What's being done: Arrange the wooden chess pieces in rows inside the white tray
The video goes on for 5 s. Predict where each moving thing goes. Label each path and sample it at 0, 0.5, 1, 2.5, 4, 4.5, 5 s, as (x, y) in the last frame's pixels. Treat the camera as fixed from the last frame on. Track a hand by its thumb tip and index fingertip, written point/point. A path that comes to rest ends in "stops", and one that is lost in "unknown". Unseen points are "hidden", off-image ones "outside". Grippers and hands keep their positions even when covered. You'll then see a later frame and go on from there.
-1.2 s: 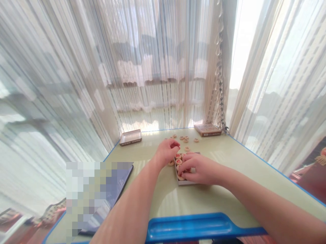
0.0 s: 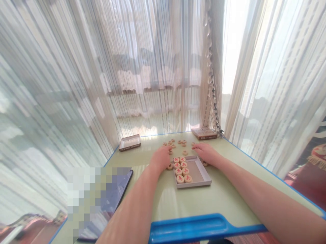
round wooden chess piece with black character: (194, 144) (194, 144) (194, 144) (194, 144) (195, 150) (196, 147) (197, 157)
left hand: (168, 152)/(173, 150) (170, 150)/(172, 150) (170, 151)/(171, 149) (169, 152)/(169, 152) (171, 150)/(168, 158) stops
right hand: (196, 148)/(192, 149) (200, 144)/(196, 143) (197, 147)/(194, 142) (196, 145)/(194, 146) (195, 149)/(195, 149) (194, 150)/(192, 147) (196, 161)/(193, 161)

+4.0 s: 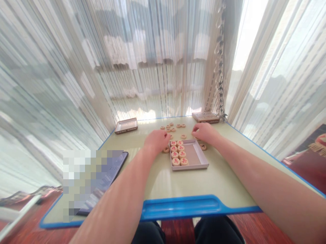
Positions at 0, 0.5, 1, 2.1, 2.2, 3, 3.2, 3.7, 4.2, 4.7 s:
round wooden chess piece with black character: (194, 134) (195, 130) (196, 140) (193, 144) stops
left hand: (168, 133)/(165, 141) (168, 135)/(165, 142) (168, 134)/(165, 142) (170, 135)/(166, 142) (169, 135)/(166, 142) (170, 135)/(167, 142) (169, 134)/(166, 141) (165, 134)/(168, 133) (168, 135)/(167, 129) (168, 133)/(166, 129)
right hand: (194, 133)/(194, 133) (193, 133)/(191, 131) (194, 145)/(191, 144) (194, 145)/(192, 144) (194, 145)/(192, 144) (195, 141)/(193, 141) (192, 134)/(191, 135) (190, 129)/(188, 134) (190, 129)/(188, 132) (192, 128)/(189, 130)

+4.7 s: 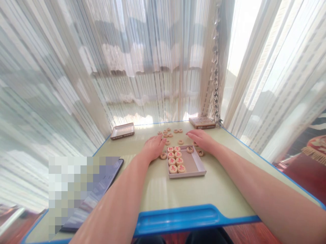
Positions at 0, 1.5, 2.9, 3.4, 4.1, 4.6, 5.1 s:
left hand: (165, 138)/(163, 135) (166, 135)/(166, 138) (155, 140)/(159, 138) (153, 142)/(158, 137) (166, 141)/(166, 139) (160, 143)/(156, 143) (163, 143)/(161, 142)
right hand: (189, 134)/(186, 136) (179, 134)/(176, 132) (184, 136)/(184, 137) (189, 141)/(185, 138) stops

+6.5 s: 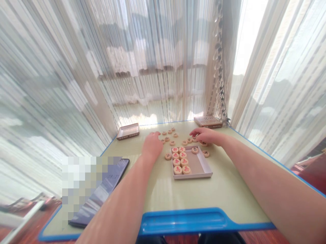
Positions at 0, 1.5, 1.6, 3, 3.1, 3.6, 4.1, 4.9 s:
round wooden chess piece with black character: (190, 140) (190, 140) (190, 140) (190, 140) (190, 140) (190, 140) (190, 140) (188, 131)
round wooden chess piece with black character: (206, 154) (206, 154) (206, 154) (204, 149) (203, 146) (204, 142) hidden hidden
left hand: (156, 140)/(160, 134) (156, 143)/(160, 137) (155, 143)/(160, 137) (168, 143)/(163, 148) (167, 142)/(164, 147) (167, 141)/(164, 146) stops
right hand: (197, 141)/(190, 136) (194, 140)/(190, 138) (194, 140)/(189, 138) (204, 147)/(191, 133) (201, 145)/(192, 135) (205, 141)/(195, 136) (192, 140)/(188, 137) (189, 134)/(187, 131)

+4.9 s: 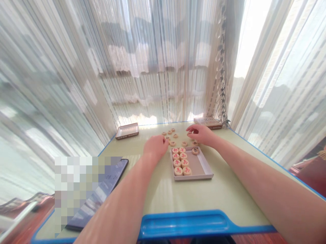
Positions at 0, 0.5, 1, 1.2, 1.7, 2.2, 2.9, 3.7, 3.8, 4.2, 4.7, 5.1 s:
round wooden chess piece with black character: (190, 134) (194, 129) (194, 130) (195, 130) (198, 149) (196, 160) (197, 159) stops
left hand: (167, 140)/(164, 146) (168, 140)/(165, 147) (168, 141)/(165, 147) (169, 141)/(165, 147) (169, 141)/(166, 146) (169, 140)/(166, 145) (169, 138)/(167, 144) (169, 138)/(167, 144) (169, 138)/(167, 144) (162, 139)/(163, 136) (163, 134)/(165, 137) (169, 137)/(171, 143)
right hand: (189, 136)/(187, 133) (195, 130)/(189, 128) (191, 133)/(189, 129) (193, 132)/(191, 128) (199, 150)/(197, 145) (197, 164)/(194, 161) (197, 162)/(195, 162) (199, 158)/(197, 158) (199, 158)/(197, 157) (203, 145)/(198, 143) (199, 144)/(194, 143) (198, 145)/(194, 144)

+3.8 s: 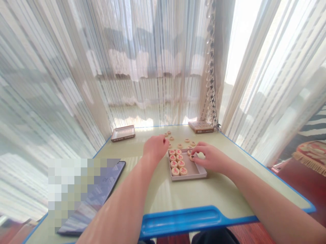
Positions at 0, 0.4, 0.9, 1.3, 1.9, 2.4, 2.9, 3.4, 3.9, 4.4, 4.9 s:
round wooden chess piece: hidden hidden hidden hidden hidden hidden hidden hidden (187, 143) (191, 143) (191, 150)
left hand: (166, 139)/(164, 145) (158, 140)/(160, 137) (159, 136)/(161, 139) (166, 138)/(167, 145) (166, 138)/(166, 144) (171, 143)/(170, 147) (171, 144)/(172, 149) (167, 142)/(173, 141) (187, 144)/(185, 138) (178, 142)/(178, 135) (174, 142)/(173, 136)
right hand: (194, 158)/(192, 157) (197, 146)/(192, 145) (193, 146)/(188, 145) (192, 146)/(189, 145) (192, 146)/(190, 144) (192, 147)/(190, 145) (193, 147)/(190, 145) (193, 146)/(191, 143) (190, 146)/(187, 142) (192, 146)/(191, 142) (190, 152)/(190, 150)

